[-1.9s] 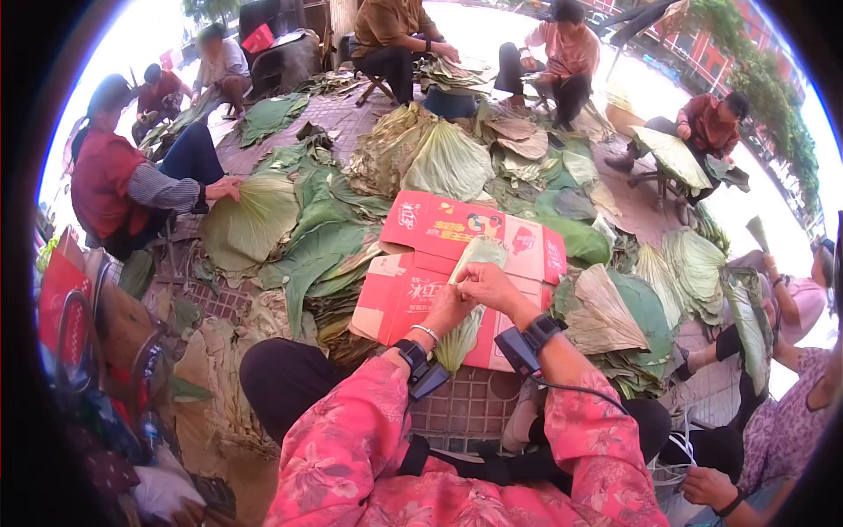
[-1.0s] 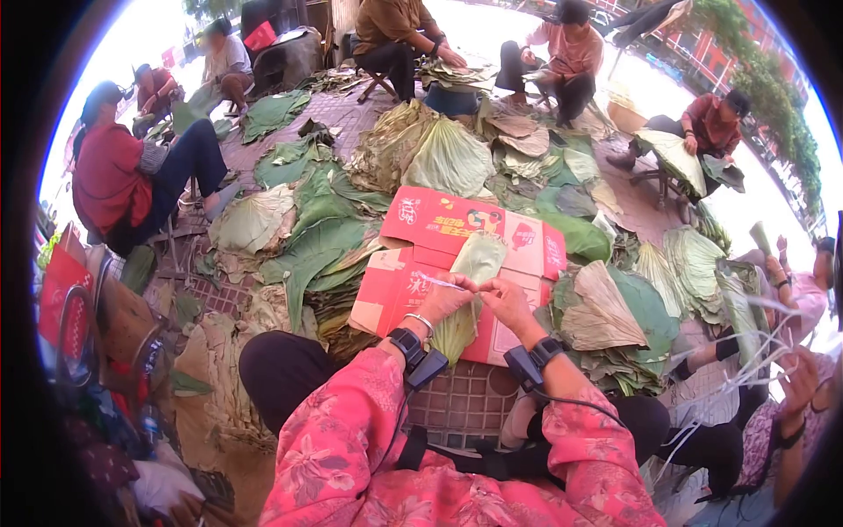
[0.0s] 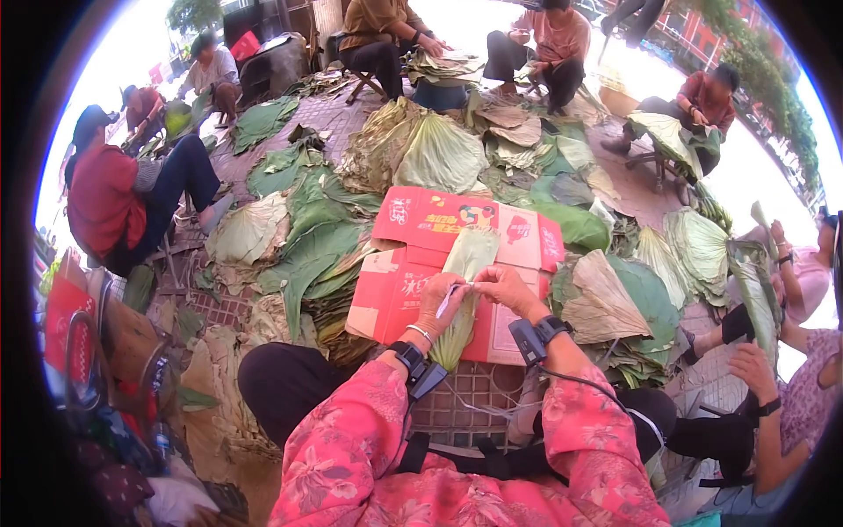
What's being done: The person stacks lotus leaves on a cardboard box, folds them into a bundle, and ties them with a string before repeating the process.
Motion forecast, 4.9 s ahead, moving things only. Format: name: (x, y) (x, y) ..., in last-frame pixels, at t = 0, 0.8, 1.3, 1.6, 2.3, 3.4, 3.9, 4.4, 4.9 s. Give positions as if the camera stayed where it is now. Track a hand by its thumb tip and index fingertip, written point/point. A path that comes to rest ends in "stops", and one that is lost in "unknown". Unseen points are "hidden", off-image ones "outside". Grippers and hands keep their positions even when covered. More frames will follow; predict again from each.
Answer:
rolled pale green lotus leaf bundle: (462, 294) (464, 295) (462, 296) (463, 296) (462, 296) (464, 297) (464, 296) (463, 291) (486, 295)
white tying string: (460, 289) (464, 289) (476, 280) (470, 285) (470, 292) (466, 294) (467, 297) (469, 289) (471, 281)
left hand: (467, 290)/(461, 286) (479, 299)/(470, 301) (477, 296)/(473, 295) (473, 289)/(472, 287) (472, 297)/(472, 293) (466, 293)/(460, 290) (468, 324)/(459, 294) (473, 353)/(465, 306) (449, 351)/(466, 303)
right hand: (474, 287)/(476, 287) (481, 294)/(487, 295) (483, 271)/(477, 263) (479, 296)/(478, 289) (477, 298)/(476, 293) (471, 291)/(473, 294) (487, 274)/(491, 253) unknown

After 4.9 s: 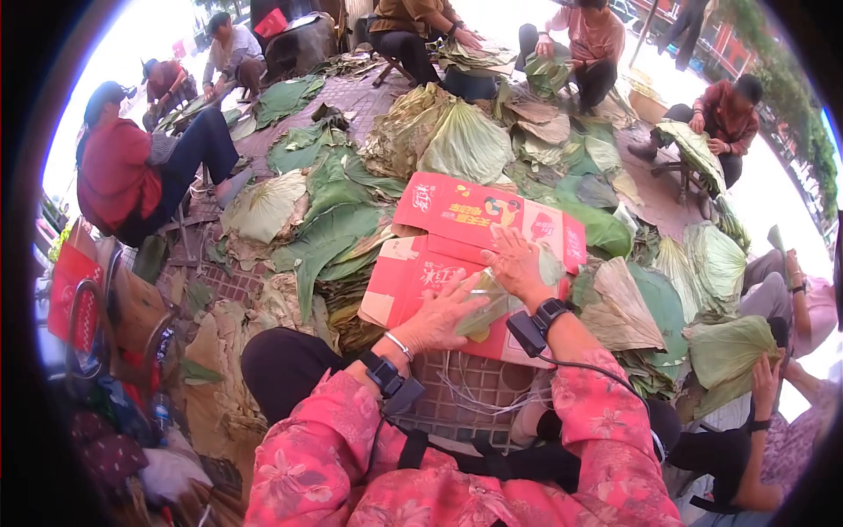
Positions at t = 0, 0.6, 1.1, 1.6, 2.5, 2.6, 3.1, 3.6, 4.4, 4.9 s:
rolled pale green lotus leaf bundle: (507, 292) (509, 290) (497, 294) (504, 313) (735, 427) (701, 459) hidden hidden hidden hidden
white tying string: (493, 277) (498, 287) (502, 295) (500, 309) (736, 444) (698, 474) hidden hidden hidden hidden
broad green lotus leaf: hidden hidden hidden (649, 345) (649, 345) (649, 345) (653, 339) (652, 305) (482, 264) (471, 265)
left hand: (464, 346)/(487, 299) (477, 330)/(474, 291) (476, 329)/(473, 292) (477, 328)/(471, 307) (551, 357)/(554, 350) (553, 360)/(554, 352) (594, 377)/(606, 356) (608, 283)/(608, 280) (394, 267)/(397, 262) (379, 267)/(375, 264)
right hand: (483, 254)/(495, 226) (476, 285)/(482, 261) (511, 282)/(522, 257) (514, 309)/(531, 285) (733, 451)/(735, 441) (695, 481)/(697, 471) (682, 415)/(696, 396) (700, 323)/(699, 325) (524, 327)/(527, 322) (534, 300)/(555, 290)

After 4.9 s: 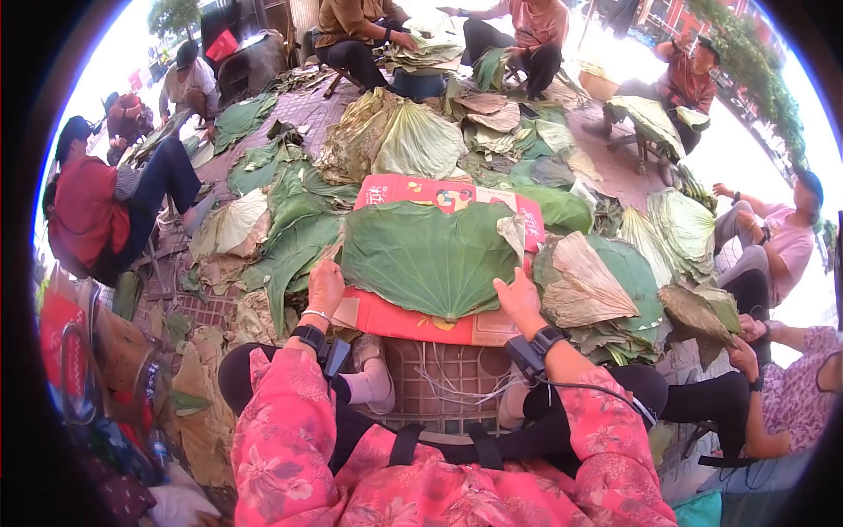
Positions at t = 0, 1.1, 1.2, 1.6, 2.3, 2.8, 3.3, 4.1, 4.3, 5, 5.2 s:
broad green lotus leaf: (428, 257) (440, 256) (491, 233) stops
dried brown lotus leaf: (585, 282) (585, 282) (585, 282) (580, 266) (458, 180) (411, 261) (424, 259) stops
green lotus leaf with pale underside: hidden hidden hidden hidden hidden hidden (609, 281) (609, 281) (609, 281) (625, 212) (511, 202)
left hand: (341, 271)/(337, 269) (345, 263)/(330, 244) (366, 266)/(355, 242) (414, 294)/(408, 270) (457, 254)/(482, 248) (381, 273)/(369, 275) (354, 264)/(316, 251) (442, 312)/(431, 280) unknown
right hand: (495, 283)/(516, 271) (523, 293)/(526, 259) (564, 302)/(559, 268) (614, 284)/(608, 279) (577, 173)/(567, 165) (472, 286)/(474, 286) (485, 280)/(486, 289) (475, 296)/(486, 268) (515, 281)/(530, 247) (626, 221)/(627, 223) (486, 237)/(489, 219)

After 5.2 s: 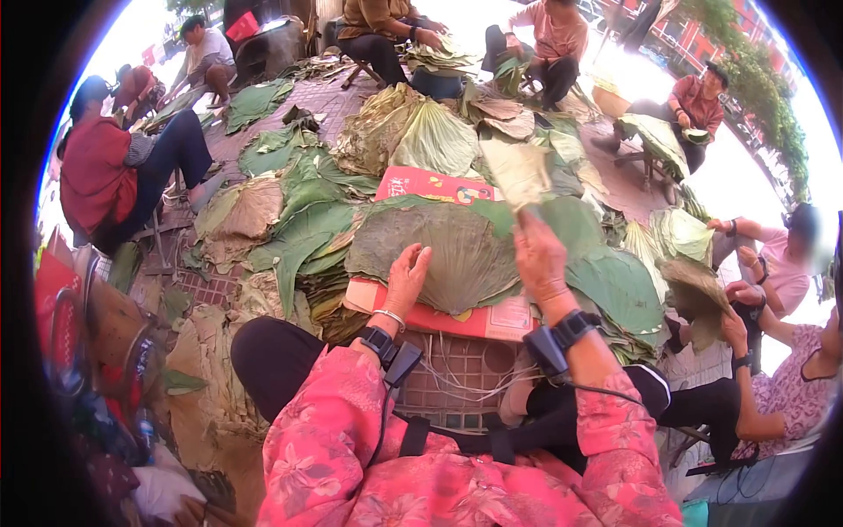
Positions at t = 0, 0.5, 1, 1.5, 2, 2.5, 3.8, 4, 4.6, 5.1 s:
green lotus leaf with pale underside: (540, 200) (472, 245) (446, 248) (453, 244) (459, 249) (459, 249) hidden hidden hidden hidden
large blue-green lotus leaf: (614, 289) (614, 289) (614, 289) (614, 289) (626, 287) (639, 296) (450, 246) (462, 241) (492, 231) (490, 240)
left hand: (430, 252)/(420, 245) (428, 268)/(405, 242) (362, 247)/(366, 247) (450, 289)/(433, 263) unknown
right hand: (518, 229)/(521, 213) (431, 302)/(431, 271) (440, 299)/(445, 270) (443, 299)/(448, 270) (581, 295)/(590, 282) (604, 258)/(603, 264) (487, 270)/(487, 256) (461, 287)/(467, 260) (478, 265)/(488, 240) (542, 260)/(542, 261)

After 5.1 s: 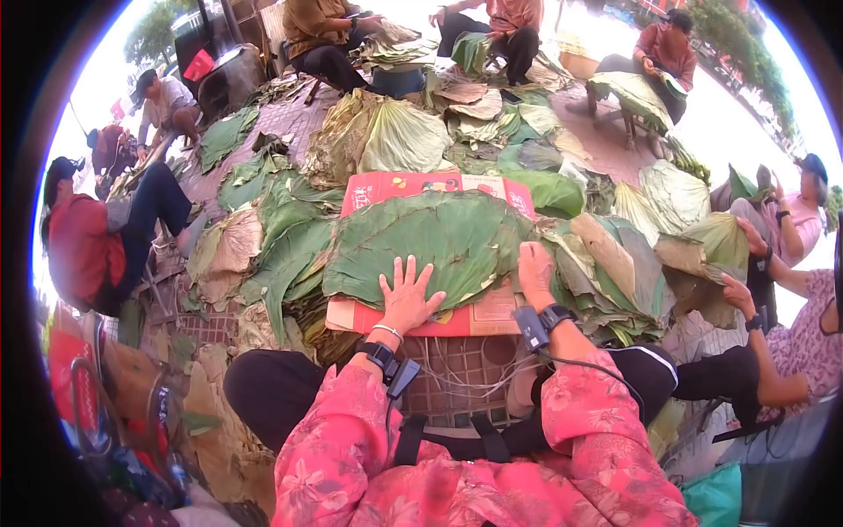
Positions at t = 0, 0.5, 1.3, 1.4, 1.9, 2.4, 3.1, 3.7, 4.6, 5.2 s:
large blue-green lotus leaf: (428, 248) (429, 246) (427, 246) (428, 244) (395, 248) (390, 250) (381, 252) (389, 261) stops
left hand: (441, 297)/(428, 266) (441, 298)/(428, 266) (465, 285)/(466, 253) (467, 283)/(471, 254) (433, 249)/(421, 237) (428, 256)/(420, 239) (413, 254)/(403, 235) (346, 286)/(336, 298) (340, 273)/(341, 277) (350, 267)/(344, 269)
right hand: (520, 245)/(521, 246) (521, 239)/(525, 250) (517, 229)/(519, 230) (513, 227)/(516, 225) (445, 282)/(440, 266) (431, 263)/(434, 235) (417, 270)/(420, 241) (416, 274)/(417, 247) stops

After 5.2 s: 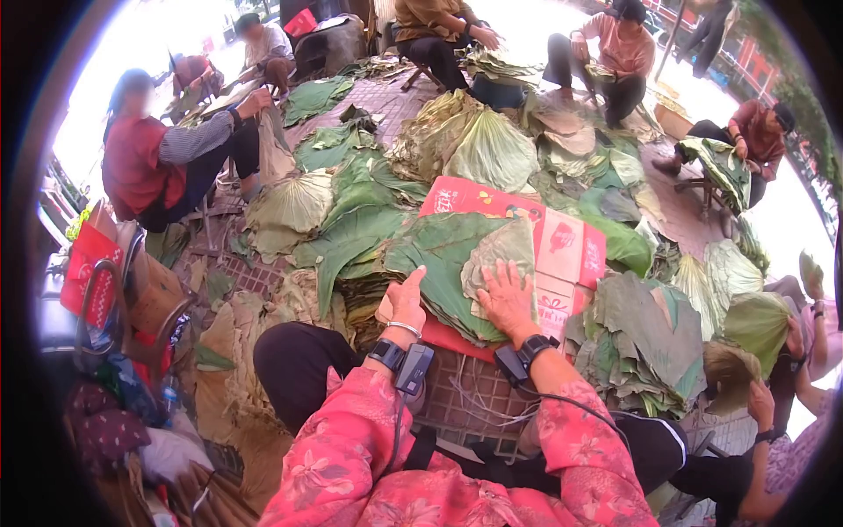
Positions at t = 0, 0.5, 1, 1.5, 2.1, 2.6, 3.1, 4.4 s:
large blue-green lotus leaf: (464, 270) (490, 265) (489, 268) (489, 269) (489, 270) (489, 270) (514, 291) (504, 289)
left hand: (419, 267)/(412, 267) (465, 269)/(469, 243) (484, 301)/(494, 277) (489, 296)/(485, 271) (492, 298)/(495, 276) (488, 301)/(497, 289) (533, 339)/(529, 312) (474, 307)/(466, 287)
right hand: (480, 293)/(487, 268) (482, 293)/(488, 271) (488, 296)/(491, 274) (495, 291)/(497, 271) (503, 288)/(504, 275) (508, 294)/(542, 280) (534, 295)/(542, 291) (480, 304)/(494, 277)

